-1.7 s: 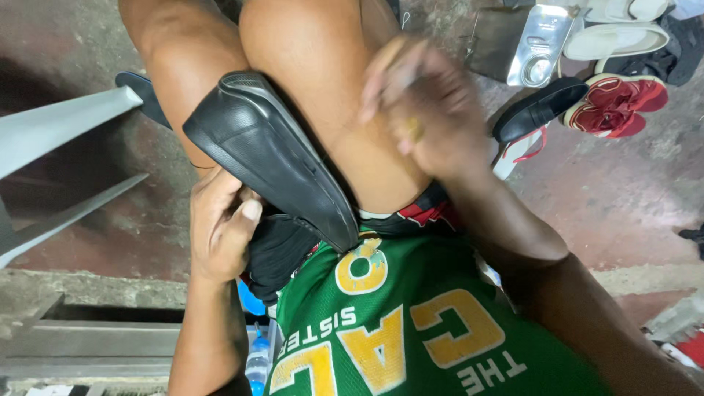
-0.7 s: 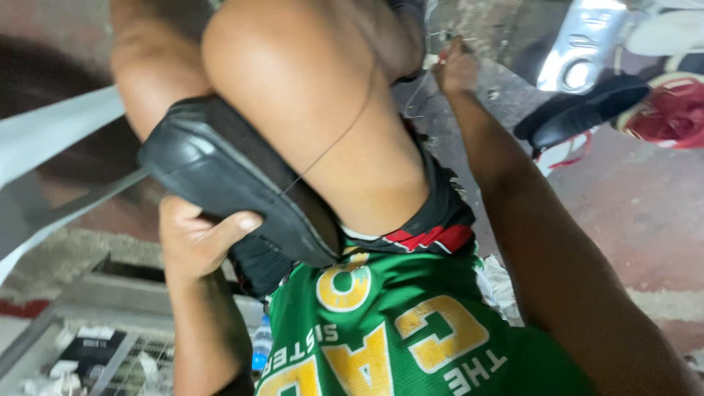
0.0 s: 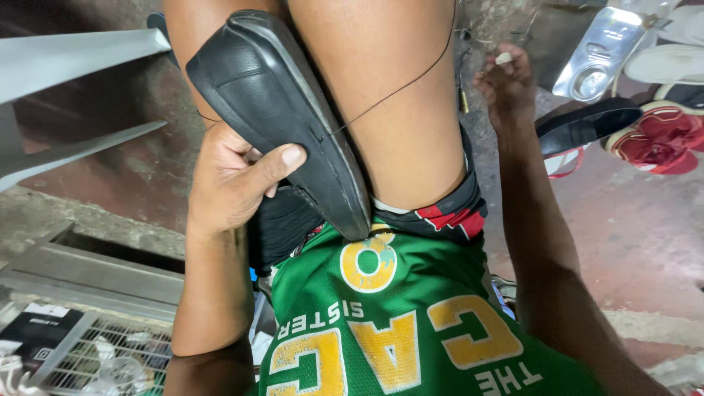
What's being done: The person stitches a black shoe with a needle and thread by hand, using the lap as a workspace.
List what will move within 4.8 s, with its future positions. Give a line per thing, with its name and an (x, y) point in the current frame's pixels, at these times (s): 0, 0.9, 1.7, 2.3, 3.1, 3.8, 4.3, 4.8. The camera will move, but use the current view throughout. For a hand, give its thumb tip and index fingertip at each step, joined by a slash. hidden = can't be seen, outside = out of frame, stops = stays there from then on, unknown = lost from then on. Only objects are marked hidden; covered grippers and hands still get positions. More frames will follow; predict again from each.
black leather shoe: (280, 119) (276, 122) (280, 122) (283, 119) (285, 116) (278, 120) (244, 119) (225, 130)
small red and white wax piece: (503, 59) (290, 136) (296, 165) (329, 121) (303, 132) (334, 185) (486, 26) hidden
left hand: (296, 155)/(296, 139) (298, 154)/(306, 140) (301, 154)/(307, 141) (304, 152)/(309, 137) (310, 152)/(321, 133) (308, 150)/(307, 147) (288, 158)/(285, 146) (179, 138)/(178, 88)
right hand: (492, 60)/(498, 49) (310, 131)/(329, 125) (310, 131)/(321, 127) (356, 123)/(366, 104) (325, 125)/(333, 121) (348, 175)/(350, 171) (508, 11)/(510, 14) (440, 92)/(466, 74)

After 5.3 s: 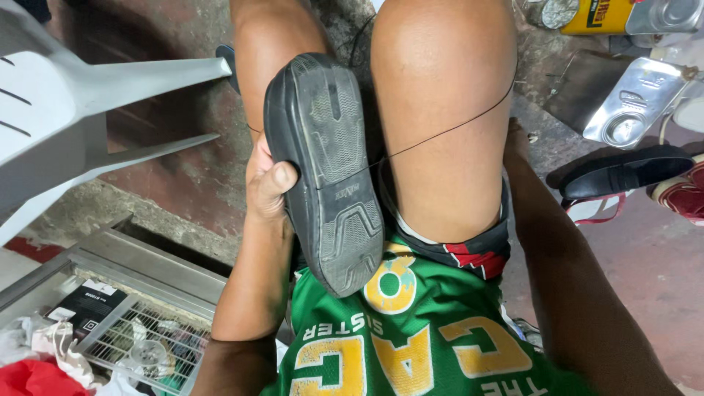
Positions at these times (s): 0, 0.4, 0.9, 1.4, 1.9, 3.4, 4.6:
black leather shoe: (324, 171) (328, 161) (339, 160) (336, 159) (335, 156) (337, 153) (340, 149)
stitching awl with yellowish handle: hidden (566, 109) (395, 198) (391, 188) (390, 180) (374, 180) (431, 159)
black thread: (451, 130) (451, 130) (451, 130) (451, 130) (451, 130) (451, 130) (278, 182)
left hand: (287, 170)/(306, 123) (311, 173)/(320, 127) (341, 180)/(350, 163) (346, 176)/(353, 164) (352, 183)/(356, 167) (359, 187)/(351, 164) (239, 142)/(258, 163)
right hand: (490, 107)/(498, 106) (569, 113)/(552, 119) (407, 206)/(383, 185) (404, 196)/(379, 178) (403, 182)/(385, 174) (382, 180)/(387, 177) (403, 163)/(394, 160)

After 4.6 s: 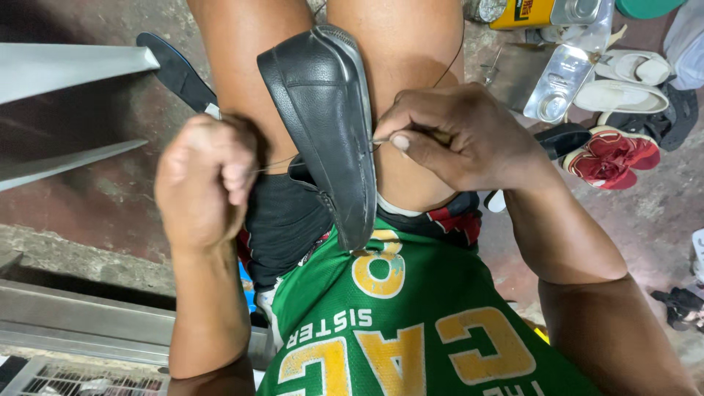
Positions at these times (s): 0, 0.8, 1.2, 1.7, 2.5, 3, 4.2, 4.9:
black leather shoe: (328, 130) (317, 123) (317, 126) (318, 118) (308, 88) (309, 95) (314, 102) (332, 124)
stitching awl with yellowish handle: (424, 134) (367, 132) (366, 138) hidden hidden (480, 141) (398, 147) (406, 144)
black thread: (269, 165) (234, 111) (238, 116) (239, 106) (394, 143) (402, 140) (374, 141) (279, 144)
left hand: (211, 128)/(235, 151) (317, 143)/(319, 142) (317, 151)/(316, 158) (307, 144)/(314, 134) (384, 140)/(370, 133) (368, 169)/(365, 92) (340, 148)/(318, 97) (226, 142)/(213, 188)
right hand: (394, 140)/(385, 138) (384, 146)/(374, 131) (360, 150)/(392, 138) (379, 153)/(428, 137) (393, 167)/(438, 145) (418, 151)/(424, 148) (397, 150)/(379, 95) (347, 170)/(372, 76)

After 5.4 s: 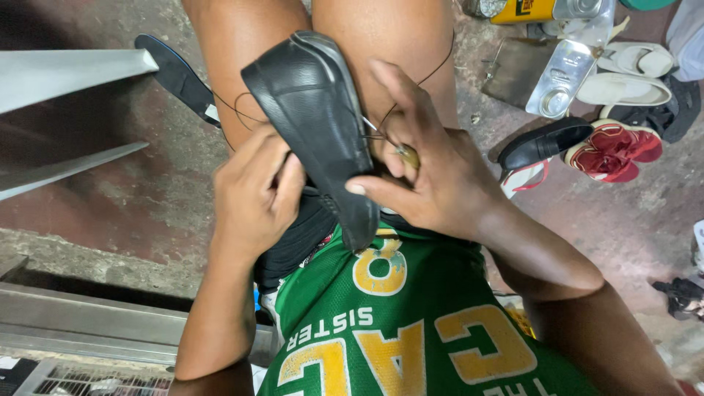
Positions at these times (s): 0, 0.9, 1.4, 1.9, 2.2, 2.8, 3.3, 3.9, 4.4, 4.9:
black leather shoe: (319, 130) (320, 130) (305, 108) (332, 146) (318, 143) (323, 138) (324, 143) (325, 140) stops
stitching awl with yellowish handle: (403, 152) (432, 119) (425, 107) (418, 96) (403, 110) (377, 133) (377, 138) (396, 128) (412, 119) (415, 119)
black thread: (380, 126) (436, 50) (415, 56) (433, 43) (401, 104) (461, 46) (461, 46) (461, 46) (461, 46) (282, 167)
left hand: (287, 154)/(289, 135) (328, 154)/(323, 144) (334, 169)/(326, 168) (306, 155)/(317, 141) (330, 144)/(321, 119) (330, 145)/(324, 121) (327, 158)/(318, 139) (339, 154)/(325, 136) (160, 156)/(145, 145) (242, 165)/(250, 179)
right hand: (358, 188)/(383, 72) (391, 124)/(403, 135) (306, 130)/(330, 126) (396, 84)/(391, 105) (442, 102)/(421, 91) (399, 149)/(381, 125) (406, 135)/(381, 128) (374, 142)/(382, 132) (386, 132)/(383, 124) (390, 130)/(383, 125)

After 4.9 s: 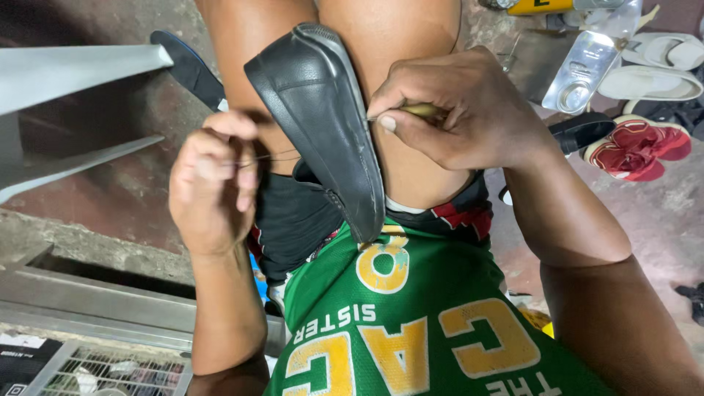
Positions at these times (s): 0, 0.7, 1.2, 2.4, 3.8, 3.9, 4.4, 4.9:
black leather shoe: (324, 126) (328, 133) (324, 129) (306, 82) (305, 106) (319, 108) (319, 123) (312, 112)
stitching awl with yellowish handle: (414, 110) (370, 126) (372, 123) hidden hidden (541, 16) (432, 112) (387, 121)
black thread: (275, 157) (451, 56) (448, 52) (400, 111) (411, 60) (401, 79) (395, 111) (269, 134)
left hand: (239, 155)/(248, 170) (310, 136)/(318, 132) (313, 136)/(310, 152) (393, 139)/(373, 121) (384, 151)/(347, 35) (386, 146)/(344, 31) (247, 116)/(243, 112) (227, 130)/(216, 184)
right hand: (388, 122)/(381, 116) (385, 136)/(380, 125) (383, 135)/(393, 124) (420, 125)/(464, 118) unknown

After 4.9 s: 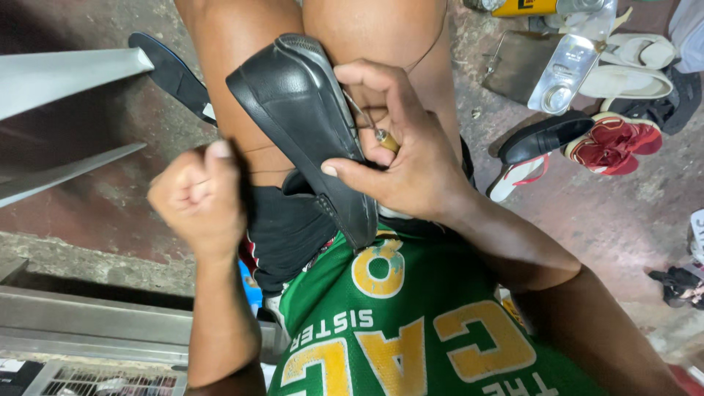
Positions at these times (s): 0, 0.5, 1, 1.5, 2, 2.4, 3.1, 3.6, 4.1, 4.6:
black leather shoe: (308, 130) (327, 134) (321, 138) (325, 137) (298, 121) (326, 136) (323, 145) stops
stitching awl with yellowish handle: (383, 136) (401, 149) (370, 111) (437, 140) (424, 125) (414, 114) (426, 162) (371, 140) (363, 151) (373, 140)
black thread: (264, 152) (386, 115) (418, 82) (400, 120) (401, 41) (401, 49) (416, 72) stops
left hand: (219, 146)/(209, 202) (307, 155)/(303, 136) (299, 145)/(291, 158) (312, 153)/(317, 127) (309, 158)/(310, 126) (314, 155)/(311, 115) (321, 143)/(319, 122) (338, 161)/(323, 131) (342, 169)/(330, 143) (340, 156)/(329, 127)
right hand: (332, 173)/(344, 76) (357, 186)/(380, 59) (375, 176)/(396, 117) (429, 104)/(424, 124) (301, 124)/(330, 130) (421, 82)/(383, 98) (389, 154)/(369, 131) (394, 146)/(379, 130) (382, 150)/(379, 147) (396, 145)/(380, 133)

